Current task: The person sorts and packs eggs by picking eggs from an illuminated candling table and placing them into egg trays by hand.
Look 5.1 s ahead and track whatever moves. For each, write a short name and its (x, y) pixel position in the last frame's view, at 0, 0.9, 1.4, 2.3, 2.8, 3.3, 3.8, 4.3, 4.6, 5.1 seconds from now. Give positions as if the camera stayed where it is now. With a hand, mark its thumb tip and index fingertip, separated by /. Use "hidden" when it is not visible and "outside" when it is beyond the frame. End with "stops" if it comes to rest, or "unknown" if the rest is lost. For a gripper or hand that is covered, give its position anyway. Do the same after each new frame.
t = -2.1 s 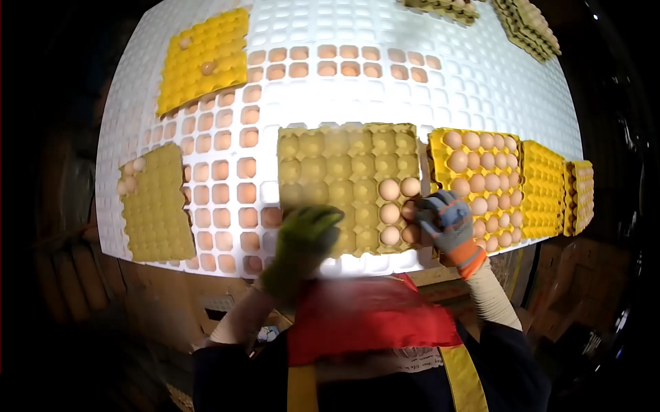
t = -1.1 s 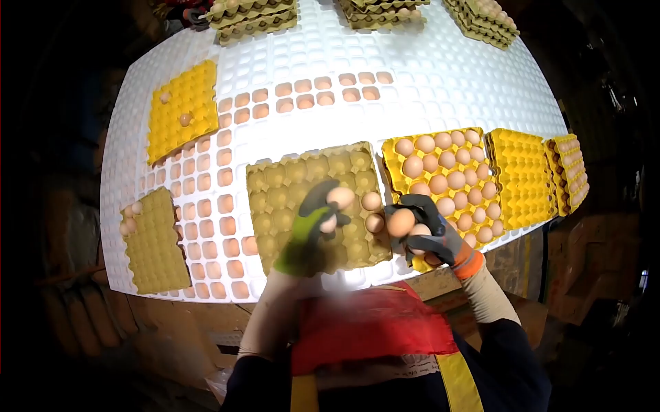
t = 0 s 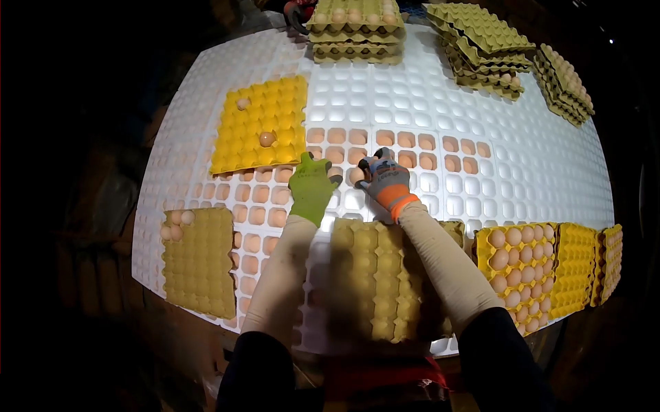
olive cardboard egg tray: (392, 280) (385, 283) (504, 279) (571, 268) stops
handful of brown eggs: (330, 172) (344, 197) hidden hidden hidden hidden hidden hidden hidden hidden
handful of brown eggs: (360, 175) (387, 179) hidden hidden hidden hidden hidden hidden hidden hidden
handful of brown eggs: hidden hidden hidden (509, 335) (475, 346) (490, 319) (443, 303) (317, 269) (303, 274) (338, 297)
handful of brown eggs: hidden hidden hidden (530, 330) (532, 335) (549, 310) (514, 303) (346, 251) (340, 278) (339, 260)
left hand: (338, 177)/(327, 166) (332, 225)/(334, 206) (300, 232)/(296, 209) (501, 345)/(508, 335) (493, 348)/(492, 331) (503, 334)/(511, 311) (464, 325)/(451, 304) (319, 283)/(314, 265) (307, 295)/(308, 282) (351, 322)/(355, 307)
right hand: (357, 186)/(365, 168) (401, 244)/(403, 222) (565, 257)/(571, 234) (590, 263)/(596, 257) (534, 345)/(539, 327) (555, 325)/(552, 302) (519, 319)/(522, 300) (347, 267)/(343, 253) (342, 292)/(336, 283) (484, 335)/(487, 329)

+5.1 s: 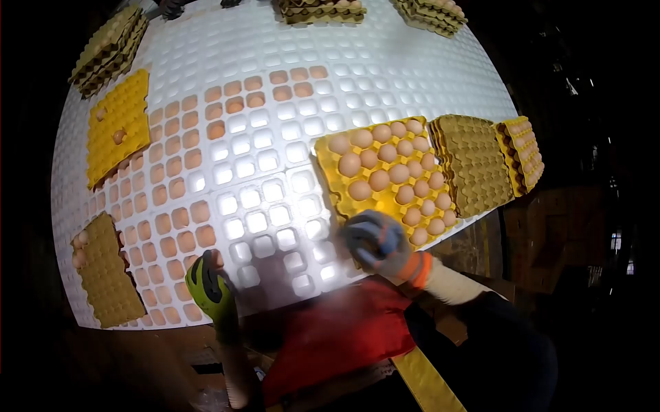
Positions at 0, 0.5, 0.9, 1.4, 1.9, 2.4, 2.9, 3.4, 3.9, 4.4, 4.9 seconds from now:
handful of brown eggs: (213, 257) (194, 249) (194, 249) (194, 249) (194, 249) (194, 249) (194, 249) hidden hidden hidden hidden
handful of brown eggs: hidden (430, 218) (442, 215) (388, 188) (213, 314) (198, 320) (212, 309) (258, 291) hidden hidden hidden
handful of brown eggs: hidden (431, 226) (415, 197) (405, 187) (363, 216) (233, 255) (230, 259) (247, 275) stops
handful of brown eggs: hidden hidden hidden hidden hidden hidden hidden (404, 176) (440, 189) (394, 180) (390, 161)
handful of brown eggs: hidden hidden hidden hidden hidden hidden hidden (456, 196) (486, 196) (472, 178) (449, 173)
left hand: (216, 274)/(213, 257) (422, 248)/(422, 234) (417, 226)/(416, 210) (377, 199)/(369, 175) (232, 294)/(214, 290) (229, 308)/(219, 298) (246, 304)/(230, 290) (328, 246)/(328, 232) (437, 199)/(435, 184) (398, 193)/(393, 171) (412, 154)/(407, 149)
right hand: (350, 247)/(345, 238) (439, 235)/(442, 219) (423, 213)/(423, 197) (421, 193)/(419, 184) (374, 230)/(362, 202) (233, 267)/(223, 258) (230, 273)/(217, 258) (420, 216)/(420, 199) (477, 210)/(478, 184) (464, 187)/(461, 166) (451, 181)/(451, 160)

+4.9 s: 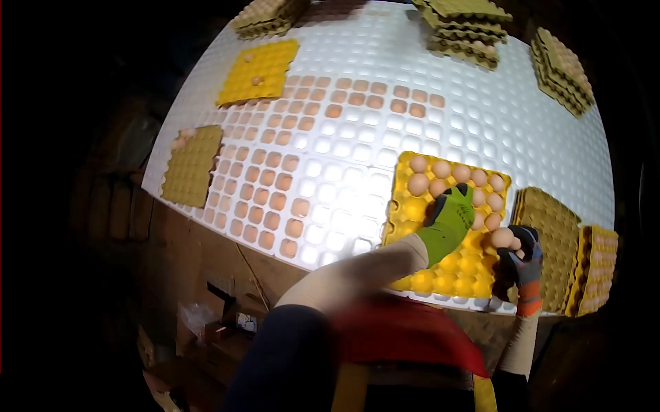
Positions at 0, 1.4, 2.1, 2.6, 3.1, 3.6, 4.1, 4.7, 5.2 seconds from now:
handful of brown eggs: (450, 196) (310, 165) (315, 174) (315, 174) (315, 174) hidden hidden hidden hidden
handful of brown eggs: (505, 241) (333, 138) (334, 141) (334, 141) (334, 141) hidden hidden hidden hidden
handful of brown eggs: hidden (414, 170) (419, 177) (415, 159) (424, 146) (346, 116) (346, 122) (367, 132) (361, 144)
handful of brown eggs: hidden (454, 173) (499, 192) (506, 177) (485, 156) (398, 111) (364, 110) (374, 116) (374, 116)
handful of brown eggs: hidden hidden hidden hidden hidden hidden hidden (479, 191) (486, 219)
left hand: (471, 198)/(473, 194) (312, 182)/(319, 169) (421, 183)/(418, 164) (420, 156)/(422, 141) (428, 159)/(431, 140) (350, 117)/(342, 107) (352, 120)/(353, 108) (372, 152)/(377, 137) (482, 228)/(487, 215)
right hand: (504, 250)/(515, 230) (336, 137)/(334, 128) (490, 201)/(497, 182) (503, 184)/(500, 159) (483, 165)/(476, 147) (399, 121)/(402, 114) (363, 107)/(370, 104) (484, 201)/(489, 183) (500, 234)/(510, 223)

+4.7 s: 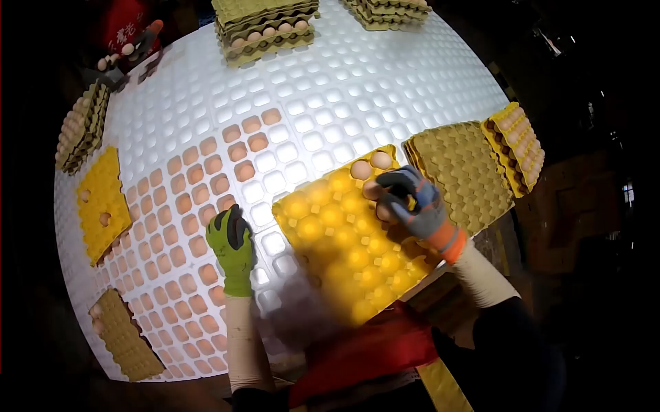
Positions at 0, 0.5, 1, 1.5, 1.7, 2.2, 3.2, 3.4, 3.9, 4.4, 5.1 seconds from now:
handful of brown eggs: (225, 208) (228, 225) (228, 225) (228, 225) hidden hidden hidden hidden hidden hidden hidden
handful of brown eggs: (375, 198) (397, 210) (395, 201) (399, 213) (355, 238) (368, 201) (362, 171) (316, 214) (213, 308) (202, 281) (211, 304)
handful of brown eggs: hidden (379, 168) (379, 168) (379, 168) (388, 177) (413, 174) (389, 159) (370, 181) (278, 232) (258, 259) (256, 277)
left hand: (244, 224)/(238, 208) (397, 217)/(394, 204) (403, 204)/(399, 189) (394, 217)/(390, 190) (364, 248)/(348, 226) (378, 213)/(374, 195) (367, 180)/(360, 162) (315, 224)/(312, 201) (215, 313)/(211, 298) (222, 288)/(207, 275) (210, 313)/(202, 301)
right hand: (386, 203)/(381, 184) (418, 206)/(421, 190) (412, 209)/(412, 190) (406, 215)/(406, 182) (409, 193)/(402, 170) (422, 191)/(417, 169) (398, 170)/(391, 148) (379, 197)/(364, 173) (272, 243)/(264, 230) (254, 278)/(247, 256) (302, 288)/(291, 279)

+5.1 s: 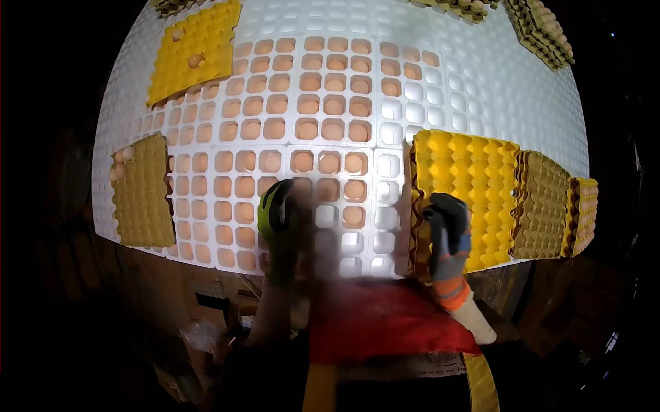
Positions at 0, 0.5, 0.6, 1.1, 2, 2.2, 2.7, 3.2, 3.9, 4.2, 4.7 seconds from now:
yellow egg tray: (464, 201) (458, 204) (447, 200) (401, 182) (227, 154) stops
brown egg: (463, 218) (463, 218) (463, 218) (379, 204) (198, 161) stops
handful of brown eggs: hidden hidden hidden hidden (431, 247) (422, 261) (422, 260) (420, 197) (319, 233) (324, 265) (338, 265)
handful of brown eggs: hidden hidden hidden hidden (445, 249) (482, 246) (487, 216) (480, 222) (356, 241) (349, 269) (393, 278)
left hand: (289, 203)/(289, 186) (360, 226)/(367, 214) (407, 241)/(407, 225) (335, 235)/(323, 211) (425, 262)/(431, 246) (418, 266)/(415, 242) (412, 258)/(403, 225) (410, 211)/(415, 191) (323, 230)/(314, 218) (331, 257)/(328, 243) (344, 274)/(349, 262)
right hand: (434, 219)/(434, 205) (523, 232)/(529, 223) (508, 227)/(521, 216) (472, 227)/(483, 206) (451, 260)/(454, 245) (474, 259)/(483, 236) (487, 227)/(479, 208) (487, 229)/(478, 217) (357, 258)/(352, 238) (355, 277)/(349, 265) (400, 282)/(399, 271)

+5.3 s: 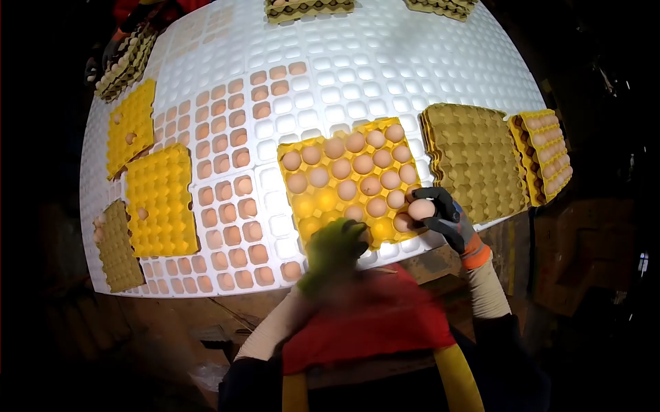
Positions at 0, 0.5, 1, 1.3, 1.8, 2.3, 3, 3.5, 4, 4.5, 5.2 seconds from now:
handful of brown eggs: (357, 229) (348, 218) (279, 175) (254, 125) (260, 146) (301, 88) (302, 99) stops
handful of brown eggs: (421, 209) (404, 193) (341, 184) (293, 115) (297, 98) (285, 114) stops
brown egg with a mark: hidden hidden hidden hidden hidden (358, 172) (373, 177) (343, 180) (300, 189) (309, 204) (278, 194)
left hand: (360, 246)/(362, 230) (351, 224)/(345, 204) (294, 196)/(287, 174) (261, 132)/(251, 120) (265, 151)/(264, 138) (300, 92)/(306, 78) (360, 199)/(359, 164) (362, 214)/(349, 172) (304, 198)/(300, 182) (310, 218)/(305, 195) (277, 184)/(282, 171)
right hand: (416, 224)/(417, 200) (413, 193)/(392, 173) (336, 193)/(339, 177) (288, 123)/(296, 109) (294, 90)/(291, 82) (363, 133)/(360, 120) (385, 183)/(383, 172) (361, 193)/(352, 194) (307, 192)/(306, 170) (311, 199)/(309, 189) (346, 171)/(340, 155)

